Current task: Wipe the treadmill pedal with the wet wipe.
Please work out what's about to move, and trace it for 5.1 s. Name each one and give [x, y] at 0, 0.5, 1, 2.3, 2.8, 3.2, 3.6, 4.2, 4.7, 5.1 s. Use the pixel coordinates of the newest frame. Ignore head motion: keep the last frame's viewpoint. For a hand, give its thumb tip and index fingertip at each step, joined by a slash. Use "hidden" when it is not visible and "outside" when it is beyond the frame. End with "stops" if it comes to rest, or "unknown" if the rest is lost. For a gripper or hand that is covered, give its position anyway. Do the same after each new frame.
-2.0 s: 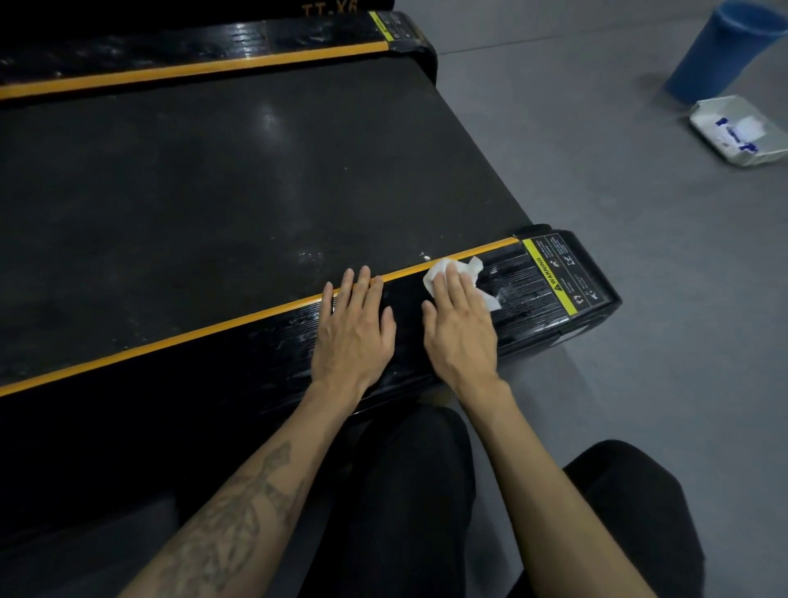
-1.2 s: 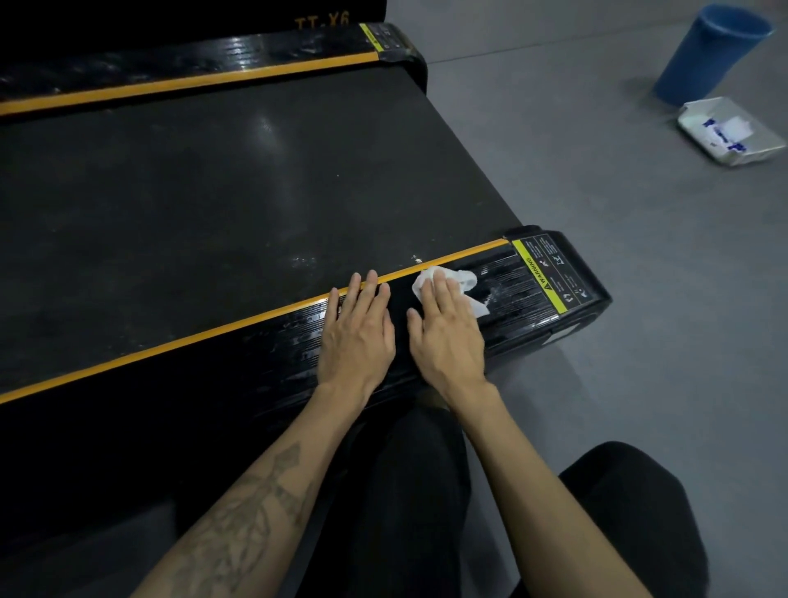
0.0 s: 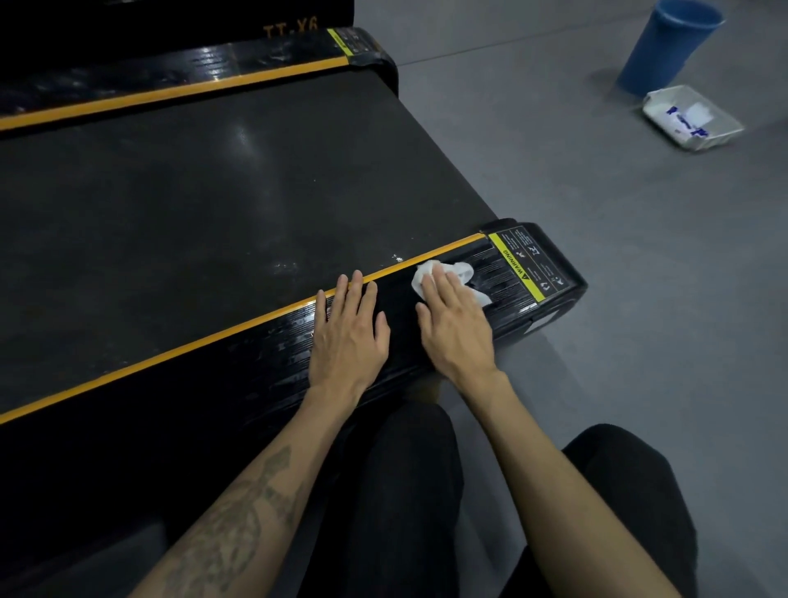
white wet wipe: [448, 280] [454, 295] [449, 288] [463, 314] [471, 304] [475, 315] [485, 317] [498, 306] [490, 314] [493, 304]
left hand: [379, 314]/[366, 283] [383, 315]/[368, 284] [384, 316]/[370, 284] [401, 316]/[380, 281] [402, 318]/[383, 284] [402, 319]/[386, 286] [406, 320]/[395, 287] [421, 307]/[405, 282] [425, 303]/[409, 272] [425, 303]/[409, 272]
right hand: [422, 301]/[433, 278] [417, 321]/[435, 297] [416, 311]/[431, 285] [429, 340]/[447, 311] [442, 330]/[454, 299] [445, 339]/[464, 309] [455, 343]/[477, 314] [475, 334]/[490, 303] [457, 340]/[477, 307] [459, 330]/[474, 297]

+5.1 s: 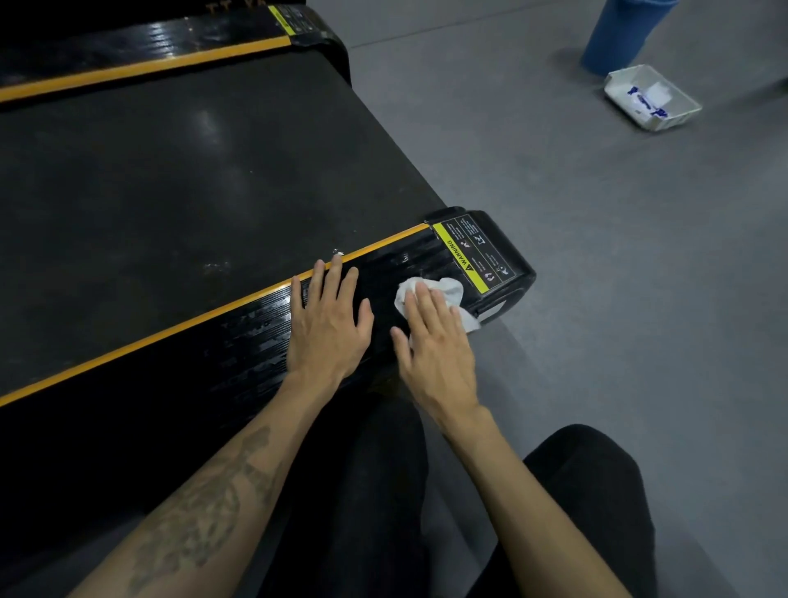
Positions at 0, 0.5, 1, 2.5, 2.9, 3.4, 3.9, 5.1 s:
white wet wipe: [433, 298] [444, 285] [422, 284] [421, 253] [413, 258] [392, 248] [408, 241] [423, 237]
left hand: [362, 300]/[347, 268] [362, 300]/[347, 268] [361, 298]/[344, 266] [354, 292]/[346, 266] [354, 293]/[346, 266] [355, 290]/[348, 266] [358, 289]/[349, 264] [369, 286]/[363, 260]
right hand: [398, 327]/[415, 292] [409, 310]/[429, 280] [393, 310]/[402, 283] [399, 279]/[404, 252] [388, 283]/[395, 260] [371, 274]/[374, 257] [390, 263]/[394, 244] [398, 265]/[409, 239]

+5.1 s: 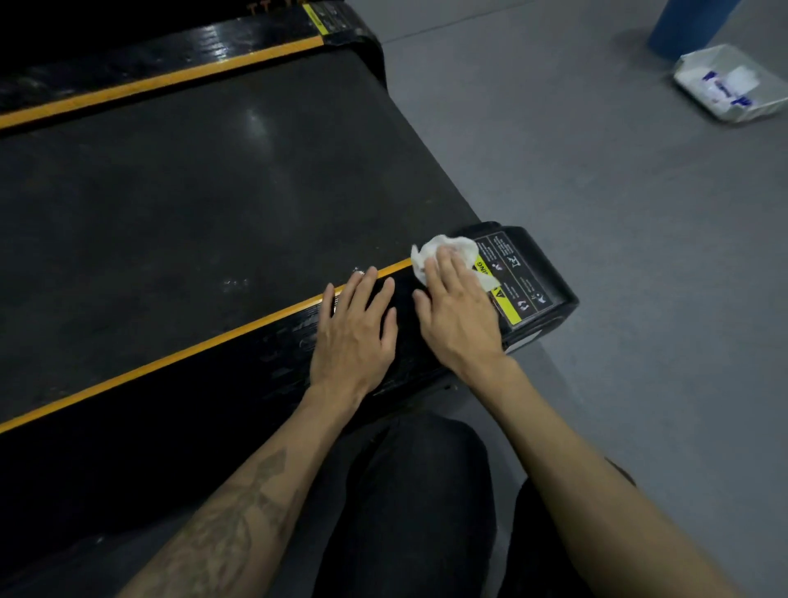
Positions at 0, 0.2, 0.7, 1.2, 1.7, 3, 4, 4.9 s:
white wet wipe: [449, 258] [450, 245] [467, 257] [457, 253] [477, 270] [489, 294] [501, 306] [520, 294]
left hand: [388, 311]/[384, 280] [388, 309]/[384, 283] [387, 305]/[384, 281] [411, 301]/[400, 269] [413, 303]/[403, 271] [417, 307]/[408, 273] [424, 309]/[419, 276] [448, 297]/[437, 268]
right hand: [420, 289]/[435, 258] [424, 265]/[437, 242] [435, 288]/[457, 258] [435, 287]/[448, 253] [450, 301]/[468, 266] [463, 327]/[483, 294] [484, 344]/[502, 307] [497, 327]/[520, 294]

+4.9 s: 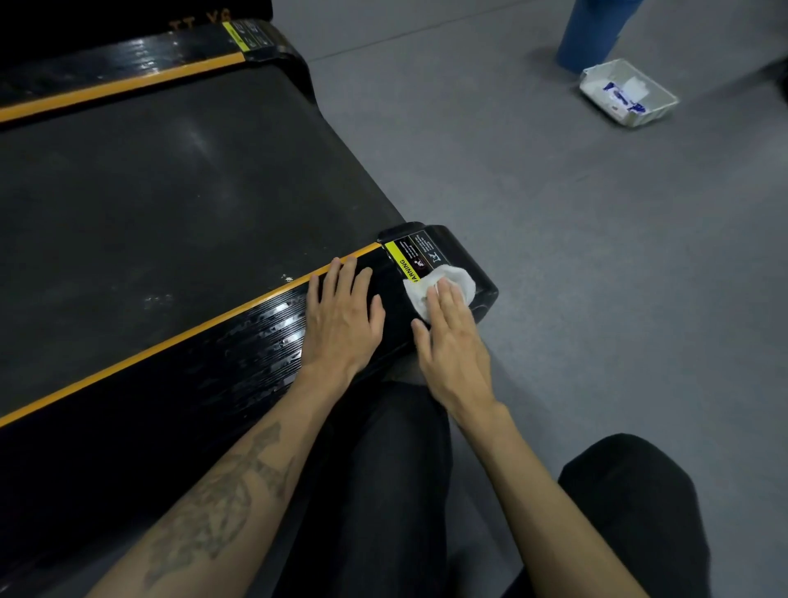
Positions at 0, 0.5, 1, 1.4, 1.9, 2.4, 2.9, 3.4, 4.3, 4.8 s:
white wet wipe: [440, 287] [448, 289] [431, 283] [420, 267] [425, 260] [411, 256] [400, 230] [398, 233] [424, 226] [414, 232]
left hand: [372, 296]/[362, 270] [373, 291]/[353, 261] [373, 289]/[355, 260] [374, 290]/[356, 261] [376, 289]/[359, 261] [370, 283]/[358, 260] [370, 284]/[360, 259] [371, 281]/[360, 258] [381, 282]/[375, 255] [382, 279]/[377, 254]
right hand: [421, 321]/[441, 288] [424, 321]/[443, 289] [407, 312]/[423, 285] [399, 297]/[415, 269] [405, 285]/[421, 262] [396, 280]/[404, 260] [394, 251]/[397, 236] [384, 256]/[385, 245] [417, 244]/[416, 234] [407, 257]/[405, 242]

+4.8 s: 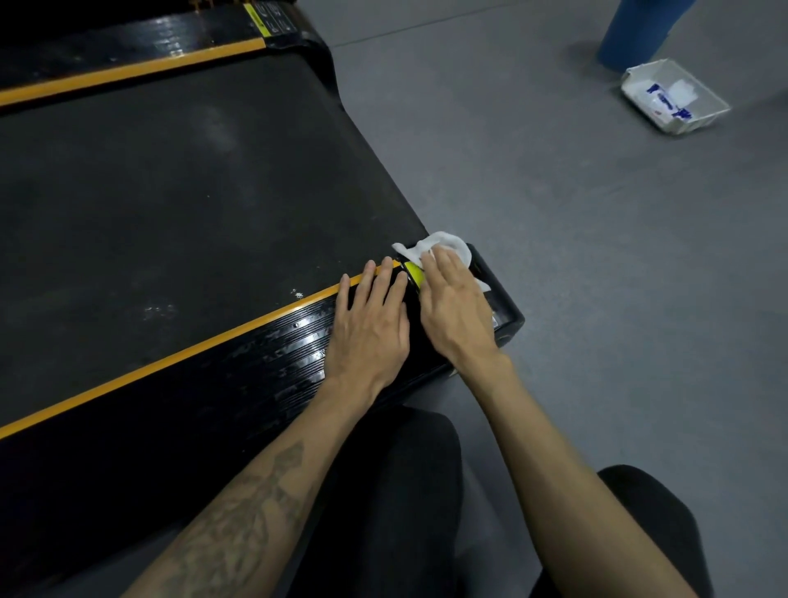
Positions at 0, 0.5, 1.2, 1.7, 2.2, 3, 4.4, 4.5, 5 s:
white wet wipe: [438, 253] [452, 255] [467, 273] [485, 306] [482, 299] [490, 315] [516, 311] [518, 317] [516, 296]
left hand: [401, 305]/[397, 274] [414, 306]/[403, 273] [419, 309]/[414, 279] [420, 308]/[415, 278] [419, 308]/[415, 280] [419, 310]/[414, 282] [439, 308]/[430, 281] [440, 303]/[428, 271] [442, 296]/[424, 262]
right hand: [430, 280]/[427, 262] [446, 275]/[450, 254] [456, 295]/[462, 272] [461, 333]/[474, 304] [457, 323]/[473, 292] [453, 330]/[493, 301] [501, 321]/[529, 307] [488, 333]/[521, 309] [503, 290]/[490, 297]

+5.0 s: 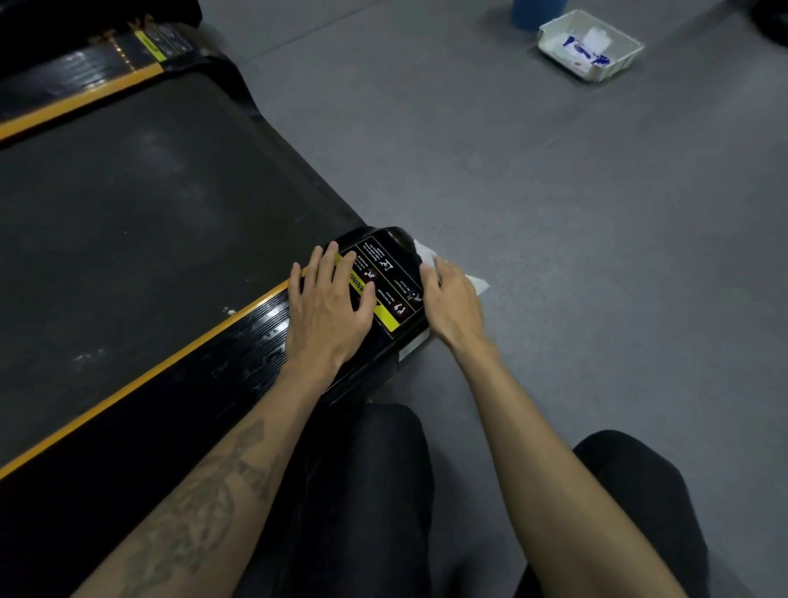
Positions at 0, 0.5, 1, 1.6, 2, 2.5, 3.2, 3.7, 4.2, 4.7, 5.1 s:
white wet wipe: [446, 268] [429, 257] [391, 224] [382, 229] [365, 230] [392, 186] hidden hidden outside outside outside
left hand: [367, 283]/[348, 253] [364, 282]/[345, 254] [360, 275]/[337, 247] [359, 277]/[336, 249] [359, 275]/[336, 248] [354, 221]/[329, 182] unknown
right hand: [429, 265]/[424, 275] [407, 265]/[410, 270] [379, 230]/[383, 232] [366, 237]/[368, 232] [383, 237]/[375, 230] [406, 199]/[404, 185] unknown

